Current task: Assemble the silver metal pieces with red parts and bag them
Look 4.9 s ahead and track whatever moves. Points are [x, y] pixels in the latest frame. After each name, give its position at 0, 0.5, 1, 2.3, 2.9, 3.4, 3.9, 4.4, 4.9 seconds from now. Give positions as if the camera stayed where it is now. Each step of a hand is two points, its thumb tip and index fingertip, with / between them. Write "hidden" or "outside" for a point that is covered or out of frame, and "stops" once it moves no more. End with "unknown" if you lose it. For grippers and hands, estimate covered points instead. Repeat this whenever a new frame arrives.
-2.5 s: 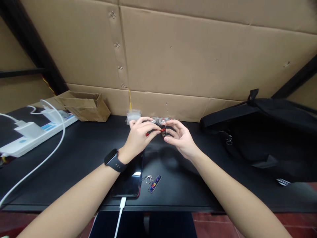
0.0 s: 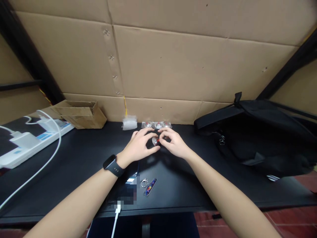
silver metal disc: [155, 141] [156, 142] [163, 138] hidden [162, 140] stops
silver metal disc: hidden hidden hidden [162, 135] [156, 136] [154, 136] [155, 147] [157, 151] [160, 145]
small red part: [158, 141] [159, 140] [166, 136] hidden hidden hidden hidden hidden hidden
small red part: hidden hidden [142, 141] [151, 136] [154, 136] [152, 136] [156, 137] [150, 138] [152, 139]
left hand: [158, 147]/[159, 137] [157, 149]/[156, 139] [141, 143]/[143, 142] [150, 138]/[148, 138] [153, 135]/[154, 136] [153, 136]/[154, 137] [154, 137]/[155, 138] [150, 137]/[149, 138] [150, 139]/[150, 140]
right hand: [160, 140]/[160, 142] [162, 139]/[162, 141] [166, 135]/[167, 137] [163, 141]/[160, 130] [154, 145]/[157, 130] [153, 145]/[157, 132] [159, 133]/[155, 140] [159, 157]/[156, 148] [161, 151]/[159, 150]

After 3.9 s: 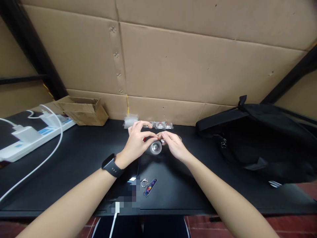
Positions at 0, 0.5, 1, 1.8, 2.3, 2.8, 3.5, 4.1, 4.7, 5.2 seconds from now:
silver metal disc: [156, 147] [158, 151] [161, 145] [160, 141] [159, 140] [159, 140] [159, 137] [159, 139] [156, 141] [157, 149]
small red part: [158, 137] [151, 138] [153, 139] [153, 138] [156, 139] [157, 139] [158, 137] [159, 140] [159, 141] [160, 147]
left hand: [156, 137]/[156, 138] [151, 137]/[151, 138] [152, 139]/[152, 140] [153, 138]/[153, 138] [156, 139]/[157, 140] [159, 140]/[159, 141] [158, 137]/[157, 137] [158, 138]/[158, 138] [160, 146]/[159, 138] [155, 143]/[154, 138]
right hand: [161, 133]/[157, 140] [160, 157]/[157, 149] [161, 152]/[160, 150] [163, 143]/[162, 145] [164, 135]/[163, 137] [162, 136]/[161, 138] [160, 137]/[161, 137] [160, 140]/[160, 140] [162, 139]/[162, 140] [160, 145]/[160, 146]

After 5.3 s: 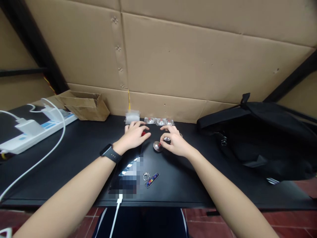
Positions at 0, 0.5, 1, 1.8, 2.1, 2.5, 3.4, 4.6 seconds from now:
silver metal disc: [166, 139] [166, 139] [166, 139] [166, 138] [166, 138] [168, 141] [166, 138] [163, 133]
silver metal disc: [158, 146] [158, 148] [159, 147] [160, 150] [160, 150] [159, 149] [157, 144] [160, 133]
small red part: [160, 145] [162, 147] hidden hidden [161, 146] [161, 146] hidden [156, 131]
left hand: [150, 133]/[149, 130] [139, 124]/[138, 126] [137, 125]/[137, 124] [162, 151]/[165, 150] [161, 149]/[160, 150] [161, 147]/[165, 147] [156, 141]/[154, 144] [158, 133]/[157, 133]
right hand: [162, 142]/[162, 143] [160, 140]/[161, 142] [166, 135]/[166, 136] [169, 140]/[166, 137] [168, 137]/[167, 138] [172, 138]/[168, 140] [169, 136]/[170, 139] [162, 133]/[159, 126]

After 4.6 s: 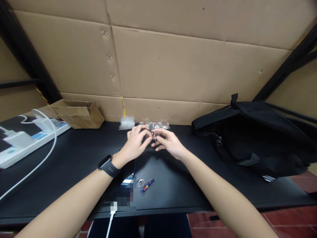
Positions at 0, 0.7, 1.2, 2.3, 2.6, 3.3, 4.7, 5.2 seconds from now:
silver metal disc: [156, 138] [159, 139] [161, 143] [162, 146] [159, 145] [158, 138] hidden hidden
silver metal disc: [154, 138] [157, 139] [160, 143] [161, 146] [158, 146] [157, 138] hidden hidden
small clear plastic bag: [153, 135] [153, 135] [154, 142] [155, 142] [155, 142] [157, 143] [154, 144] [155, 139]
left hand: [151, 138]/[151, 138] [150, 147]/[150, 141] [152, 152]/[151, 148] [152, 159]/[159, 153] [152, 160]/[160, 155] [151, 160]/[158, 156] [147, 147]/[151, 144] [148, 142]/[148, 142]
right hand: [155, 138]/[153, 131] [158, 147]/[154, 135] [161, 150]/[159, 141] [160, 153]/[166, 147] [161, 149]/[165, 146] [159, 139]/[160, 134] [159, 142]/[159, 142] [160, 142]/[161, 143]

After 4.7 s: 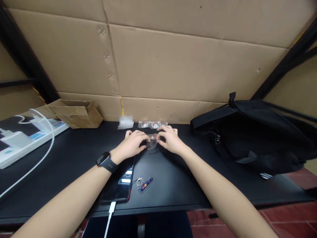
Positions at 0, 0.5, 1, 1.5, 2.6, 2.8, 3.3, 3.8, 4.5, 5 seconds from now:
small clear plastic bag: [153, 142] [153, 138] [153, 141] [153, 142] [153, 138] [155, 134] [168, 128] [172, 127] [170, 125] [170, 125]
left hand: [146, 145]/[149, 142] [147, 140]/[147, 141] [146, 143]/[150, 140] [147, 144]/[148, 142] [147, 138]/[147, 140] [146, 139]/[146, 140] [144, 140]/[145, 140] [146, 141]/[148, 141] [141, 138]/[143, 138] [136, 134]/[138, 135]
right hand: [157, 141]/[158, 141] [159, 141]/[160, 142] [157, 140]/[161, 142] [158, 145]/[157, 143] [157, 139]/[159, 139] [162, 134]/[163, 135] [173, 129]/[173, 130] [177, 127]/[178, 128] [173, 129]/[170, 126] [170, 128]/[169, 126]

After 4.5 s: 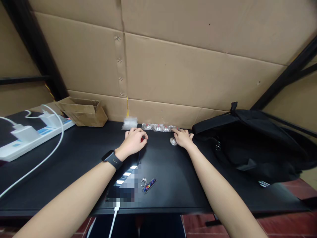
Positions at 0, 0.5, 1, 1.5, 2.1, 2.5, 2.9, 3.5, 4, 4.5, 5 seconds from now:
silver metal disc: [173, 141] [173, 141] [173, 141] [173, 141] [172, 138] [162, 135] [157, 137] [156, 138] [154, 137] [155, 139] [153, 140]
left hand: [145, 140]/[147, 141] [140, 135]/[142, 137] [140, 137]/[141, 137] [142, 145]/[144, 144] [147, 134]/[146, 136] [150, 138]/[150, 138] [152, 136]/[153, 137] [154, 137]/[154, 138] [152, 137]/[153, 137] [153, 137]/[153, 138] [155, 143]/[156, 130]
right hand: [175, 133]/[172, 130] [172, 132]/[171, 130] [172, 132]/[172, 130] [172, 144]/[173, 137] [172, 143]/[172, 137] [162, 141]/[162, 133] [156, 144]/[156, 131] [153, 145]/[156, 132] [153, 144]/[154, 132] [156, 140]/[155, 141] [157, 141]/[156, 142]

